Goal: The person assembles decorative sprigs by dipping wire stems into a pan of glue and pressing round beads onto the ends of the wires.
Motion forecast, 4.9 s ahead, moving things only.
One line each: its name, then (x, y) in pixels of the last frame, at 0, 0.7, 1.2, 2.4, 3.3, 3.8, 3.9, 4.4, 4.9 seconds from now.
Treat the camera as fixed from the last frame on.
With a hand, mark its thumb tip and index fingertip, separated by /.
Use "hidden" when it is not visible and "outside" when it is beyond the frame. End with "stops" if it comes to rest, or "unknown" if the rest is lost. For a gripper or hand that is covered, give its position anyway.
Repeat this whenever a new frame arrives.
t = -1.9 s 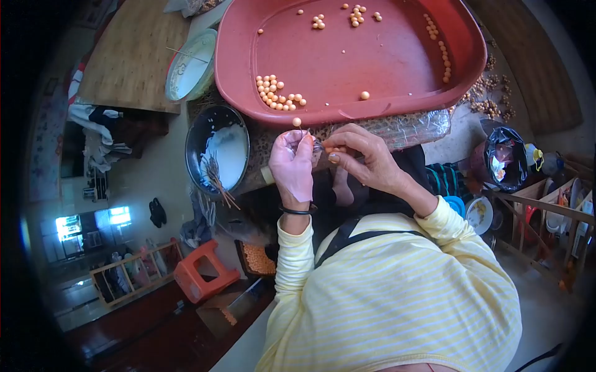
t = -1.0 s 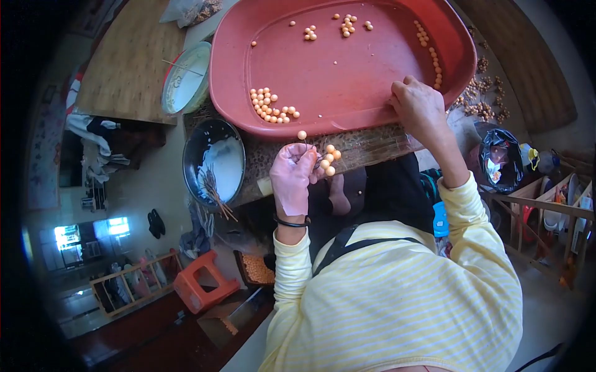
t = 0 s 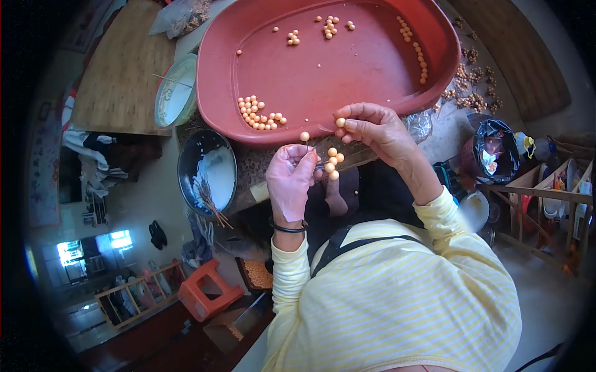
wire sprig with orange beads: (326, 160) (339, 158) (338, 158) (334, 160) (335, 162) (336, 160) (335, 158) (329, 153) (321, 151)
round orange bead: (341, 122) (336, 140) (333, 141) (330, 144) (330, 144) (325, 142) (324, 142) (318, 139) (309, 136)
right hand: (348, 124)/(339, 115) (342, 138)/(335, 136) (339, 139)/(333, 137) (335, 139)/(332, 140) (333, 140)/(334, 143) (335, 138)/(333, 139) (336, 140)/(333, 140) (336, 143)/(332, 143) (330, 150)/(329, 147)

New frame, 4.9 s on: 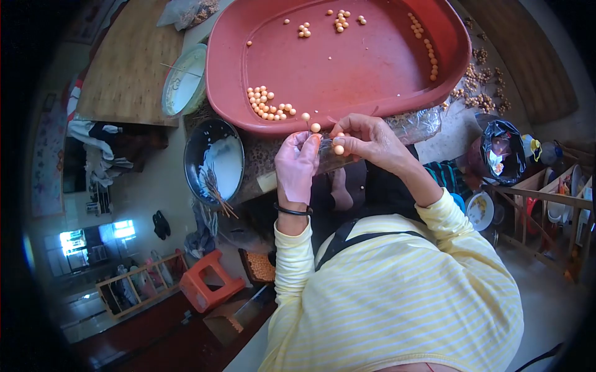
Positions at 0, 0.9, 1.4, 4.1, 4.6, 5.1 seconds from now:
wire sprig with orange beads: (328, 142) (302, 148) (305, 149) (324, 151) stops
round orange bead: (316, 127) (288, 140) (291, 141) (306, 138) stops
round orange bead: (292, 112) (292, 112) (295, 113) (339, 114) stops
left hand: (314, 139)/(314, 136) (294, 145)/(292, 141) (294, 149)/(291, 146) (311, 149)/(308, 145) stops
right hand: (338, 142)/(336, 139) (317, 117)/(320, 116) (306, 108)/(310, 104) (347, 116)/(337, 111) stops

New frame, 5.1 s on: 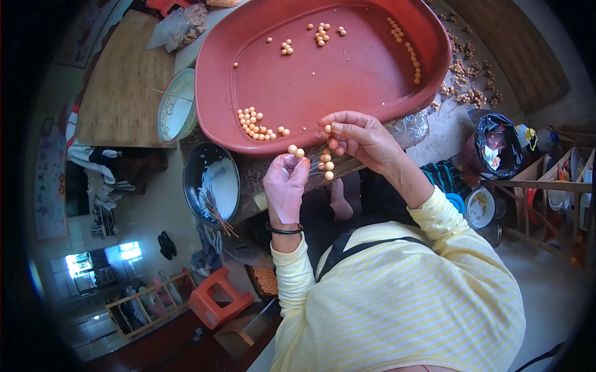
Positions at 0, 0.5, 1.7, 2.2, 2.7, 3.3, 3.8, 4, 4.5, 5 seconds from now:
round orange bead: (328, 128) (329, 127) (334, 126) (319, 127) (319, 128) (323, 131) (328, 129) (325, 134) (317, 152) (316, 149)
right hand: (335, 126)/(325, 122) (336, 124)/(326, 124) (341, 119)/(331, 120) (330, 126)/(317, 122) (328, 129)/(317, 125) (330, 126)/(321, 128) (335, 124)/(326, 128) (332, 130)/(325, 130) (322, 151)/(318, 148) (321, 150)/(318, 145)

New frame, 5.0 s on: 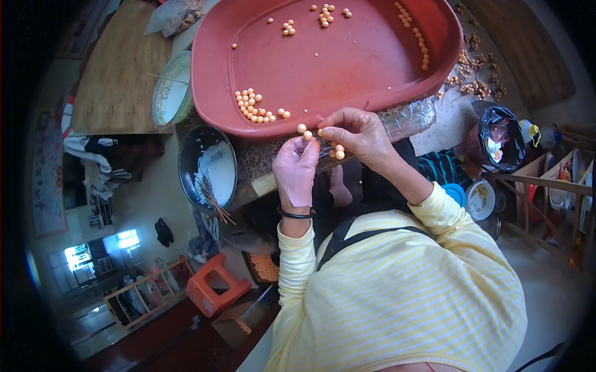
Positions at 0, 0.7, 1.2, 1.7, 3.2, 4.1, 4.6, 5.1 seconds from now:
wire sprig with orange beads: (326, 150) (324, 152) (324, 154) (324, 156) (309, 143) (301, 146) (295, 138) (297, 134)
round orange bead: (307, 135) (305, 137) (306, 138) (306, 139) (291, 137) hidden hidden hidden
round orange bead: (320, 132) (318, 135) (316, 137) (315, 140) (304, 133) hidden hidden hidden
right hand: (326, 133)/(323, 128) (324, 136)/(321, 135) (322, 138)/(320, 138) (323, 143)/(318, 141) (327, 141)/(322, 127) (334, 140)/(328, 132) (332, 175)/(329, 176) (341, 160)/(337, 160)

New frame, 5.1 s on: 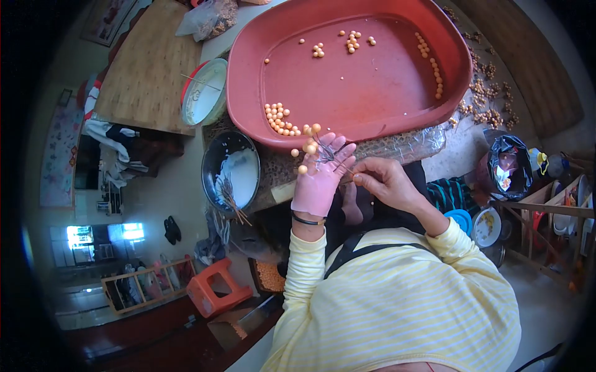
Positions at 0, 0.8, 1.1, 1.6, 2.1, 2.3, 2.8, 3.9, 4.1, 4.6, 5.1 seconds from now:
wire sprig with orange beads: (319, 151) (331, 122) (331, 119) (346, 101) (425, 70) (441, 76) (438, 82) (427, 87) (408, 109) (411, 172) hidden
left hand: (314, 155)/(330, 135) (323, 157)/(337, 140) (323, 159)/(338, 144) (319, 157)/(333, 143) (300, 164)/(315, 151) (294, 157)/(311, 145) (286, 161)/(302, 148) (281, 161)/(297, 148) (283, 161)/(298, 148) (287, 164)/(303, 152) (291, 162)/(306, 151)
right hand: (359, 180)/(355, 179) (377, 149)/(375, 142) (381, 146)/(378, 138) (391, 136)/(389, 127) (412, 124)/(411, 117) (432, 122)/(430, 116) (429, 126)/(430, 119) (424, 130)/(425, 127) (415, 144)/(413, 144) (418, 153)/(414, 155) (417, 67)/(417, 57)

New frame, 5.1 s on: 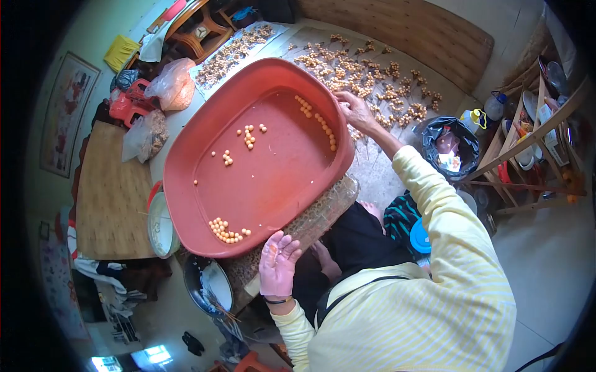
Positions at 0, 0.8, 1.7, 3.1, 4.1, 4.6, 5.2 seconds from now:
bundle of brown wire stems: (217, 305) (217, 305) (244, 291) (241, 279) stops
branched wire stem: hidden hidden hidden (256, 267) (253, 262) (243, 245) (245, 246)
left hand: (270, 249)/(279, 234) (334, 225)/(342, 212) (262, 295)/(257, 297) (260, 301)/(255, 297) (269, 270)/(261, 264) (271, 271)/(263, 264) (258, 278)/(252, 273)
right hand: (340, 107)/(336, 96) (398, 120)/(384, 118) (291, 288)/(298, 290) (286, 273)/(294, 277) (274, 256)/(284, 258) (262, 229)/(274, 229) (283, 225)/(282, 226)

